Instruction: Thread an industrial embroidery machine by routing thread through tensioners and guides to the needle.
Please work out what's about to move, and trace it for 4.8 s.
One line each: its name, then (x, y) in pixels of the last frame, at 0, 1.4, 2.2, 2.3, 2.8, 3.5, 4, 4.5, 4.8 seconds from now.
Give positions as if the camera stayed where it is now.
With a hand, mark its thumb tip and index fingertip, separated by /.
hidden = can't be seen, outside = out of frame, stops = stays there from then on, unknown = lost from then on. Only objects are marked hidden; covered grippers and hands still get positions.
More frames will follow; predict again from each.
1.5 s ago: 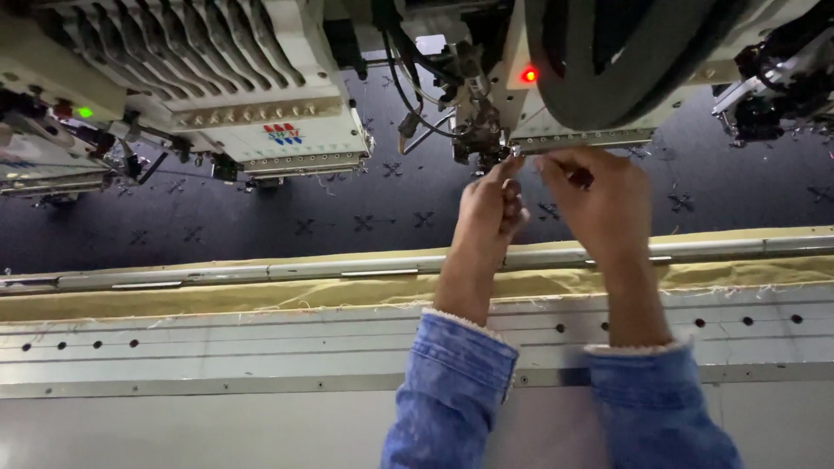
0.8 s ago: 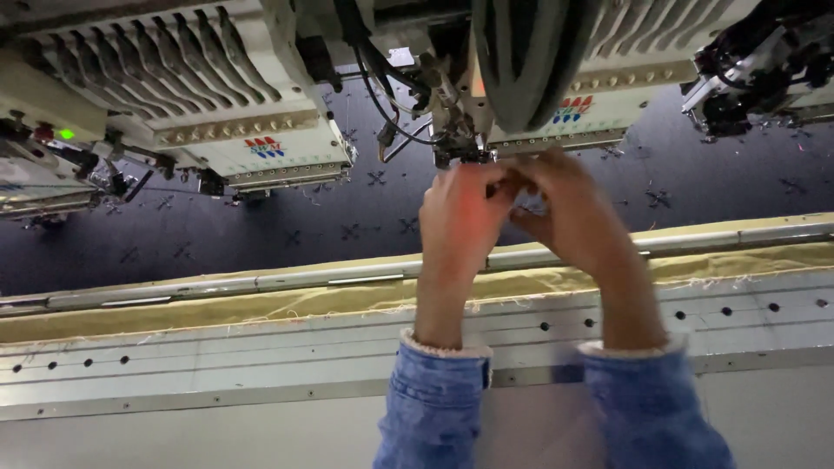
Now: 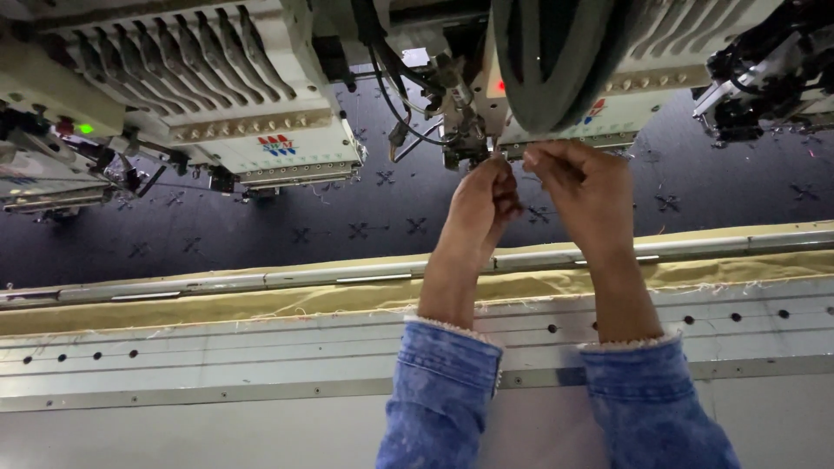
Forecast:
thin dark embroidery thread: (513, 158) (513, 148) (521, 147) (522, 147) (524, 147) stops
left hand: (501, 163)/(499, 183) (510, 159)/(515, 173) (507, 154)/(521, 156) (503, 155)/(521, 156) (503, 159)/(527, 158) (504, 157)/(523, 159) stops
right hand: (529, 152)/(528, 146) (518, 139)/(523, 138) (530, 137)/(530, 132) (529, 138)/(529, 131) (534, 143)/(532, 135) (532, 140)/(534, 139) (537, 139)/(538, 138) (537, 139)/(538, 138) (545, 136)/(544, 138)

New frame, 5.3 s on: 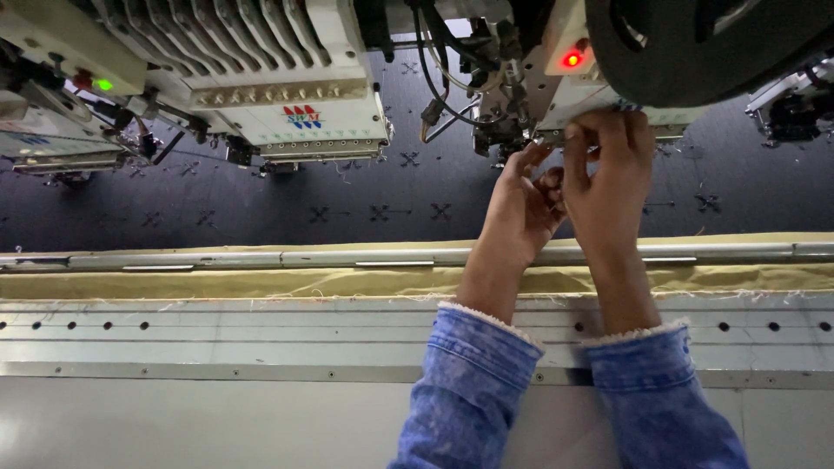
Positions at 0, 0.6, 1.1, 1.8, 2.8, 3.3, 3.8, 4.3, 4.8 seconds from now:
thin dark embroidery thread: (559, 135) (560, 135) (559, 137) (580, 168) (551, 153) (558, 144) (561, 140) (559, 138) (555, 143)
left hand: (535, 144)/(547, 152) (534, 146)/(552, 145) (537, 148)/(554, 148) (587, 156)/(593, 142) (535, 155)/(542, 183) (543, 153)/(550, 157) (531, 153)/(552, 151) (529, 149)/(553, 147) (537, 152)/(556, 146)
right hand: (580, 123)/(580, 128) (580, 121)/(578, 127) (580, 121)/(580, 128) (556, 240)/(564, 252) (572, 159)/(566, 157) (573, 136)/(570, 133) (589, 125)/(589, 122) (587, 124)/(588, 118) (566, 134)/(570, 131)

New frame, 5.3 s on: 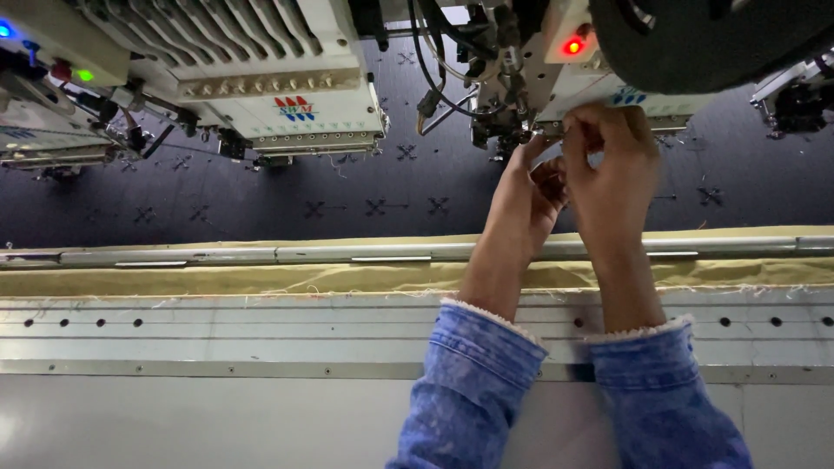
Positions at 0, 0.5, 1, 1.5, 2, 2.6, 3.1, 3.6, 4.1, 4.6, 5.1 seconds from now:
thin dark embroidery thread: (554, 129) (549, 131) (555, 176) (518, 203) (537, 199) (544, 180) (549, 171) (541, 193) (516, 188) (515, 170) (502, 157)
left hand: (544, 136)/(559, 139) (538, 142)/(545, 155) (533, 176)/(542, 174) (509, 255)/(534, 276) (512, 207)/(527, 215) (531, 191)/(532, 202) (534, 191)/(549, 198) (525, 166)/(525, 167) (507, 180)/(515, 185) (503, 159)/(507, 193) (466, 154)/(458, 167)
right hand: (575, 120)/(576, 115) (567, 127)/(568, 122) (574, 209)/(559, 201) (526, 180)/(520, 170) (555, 180)/(553, 202) (547, 171)/(546, 168) (550, 157)/(539, 149) (574, 250)/(565, 228) (530, 203)/(509, 210) (535, 180)/(524, 169) (540, 157)/(538, 157)

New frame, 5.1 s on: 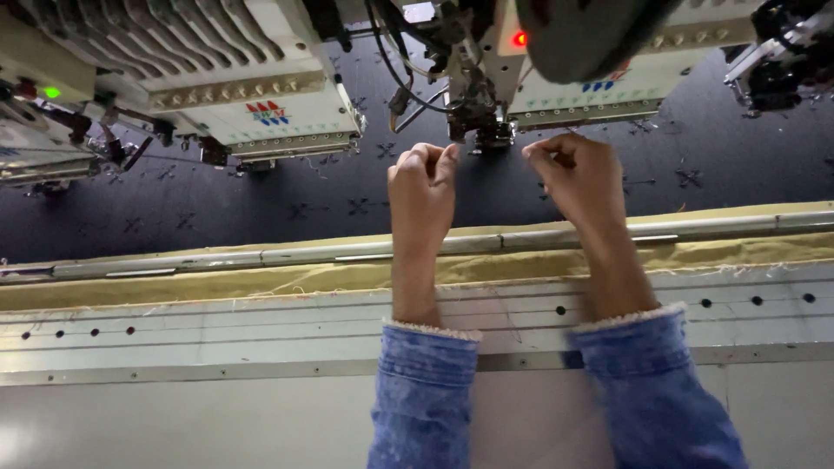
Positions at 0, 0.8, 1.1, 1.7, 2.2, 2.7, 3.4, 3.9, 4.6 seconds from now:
thin dark embroidery thread: (493, 150) (515, 146) (517, 145) (518, 145) (520, 143) (519, 144) (519, 142) (519, 142) (520, 129)
left hand: (455, 148)/(448, 162) (500, 170)/(488, 174) (499, 168)/(489, 173) (501, 169)/(491, 172) (502, 167)/(496, 166) (499, 170)/(497, 165) (498, 170)/(494, 164) (497, 169)/(493, 163) (498, 156)/(507, 132)
right hand: (530, 147)/(529, 147) (537, 136)/(538, 138) (538, 136)/(538, 136) (539, 135)/(538, 138) (539, 134)/(539, 137) (537, 135)/(537, 138) (537, 133)/(538, 136) stops

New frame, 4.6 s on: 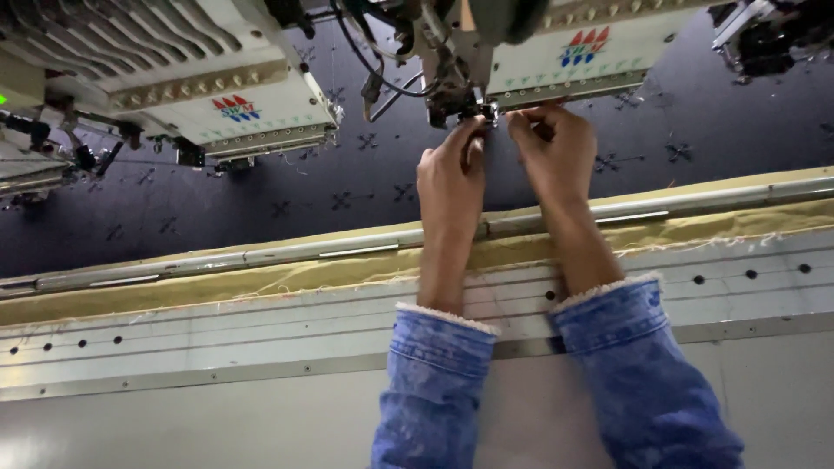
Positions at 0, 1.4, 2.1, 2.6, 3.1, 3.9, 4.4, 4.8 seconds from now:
thin dark embroidery thread: (498, 116) (499, 119) (501, 120) (474, 144) (497, 155) (541, 195) (559, 222) (557, 197)
left hand: (477, 145)/(484, 119) (487, 131)/(487, 127) (496, 135)/(488, 124) (437, 161)/(440, 153) (458, 166)/(456, 162) (571, 287)/(587, 278) (607, 362)/(633, 361) (592, 303)/(603, 299)
right hand: (512, 114)/(512, 118) (516, 119)/(512, 117) (511, 125)/(512, 118) (523, 151)/(508, 122) (522, 147)/(504, 122) (526, 132)/(515, 100) (501, 130)/(523, 132) (595, 88)/(587, 93)

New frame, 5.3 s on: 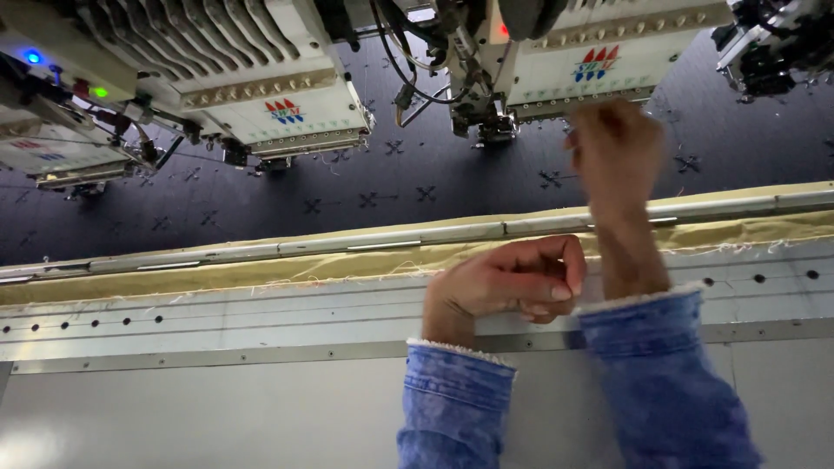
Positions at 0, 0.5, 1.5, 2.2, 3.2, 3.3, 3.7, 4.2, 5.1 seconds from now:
thin dark embroidery thread: (547, 198) (534, 185) (541, 166) hidden hidden hidden hidden hidden hidden
thin dark embroidery thread: hidden hidden hidden hidden hidden hidden hidden (383, 92) (403, 79)
left hand: (565, 299)/(577, 289) (554, 281)/(570, 271) (527, 218)/(534, 217) (477, 293)/(489, 291) (448, 322)/(431, 292) (441, 302)/(427, 275) (432, 227)/(429, 226) (383, 82)/(365, 73) (393, 90)/(400, 77)
right hand: (578, 109)/(571, 122) (586, 111)/(588, 119) (577, 115)/(583, 106) (517, 300)/(509, 283) (460, 321)/(453, 289) (454, 304)/(451, 272) (444, 258)/(436, 213) (407, 110)/(407, 91) (420, 107)/(402, 96)

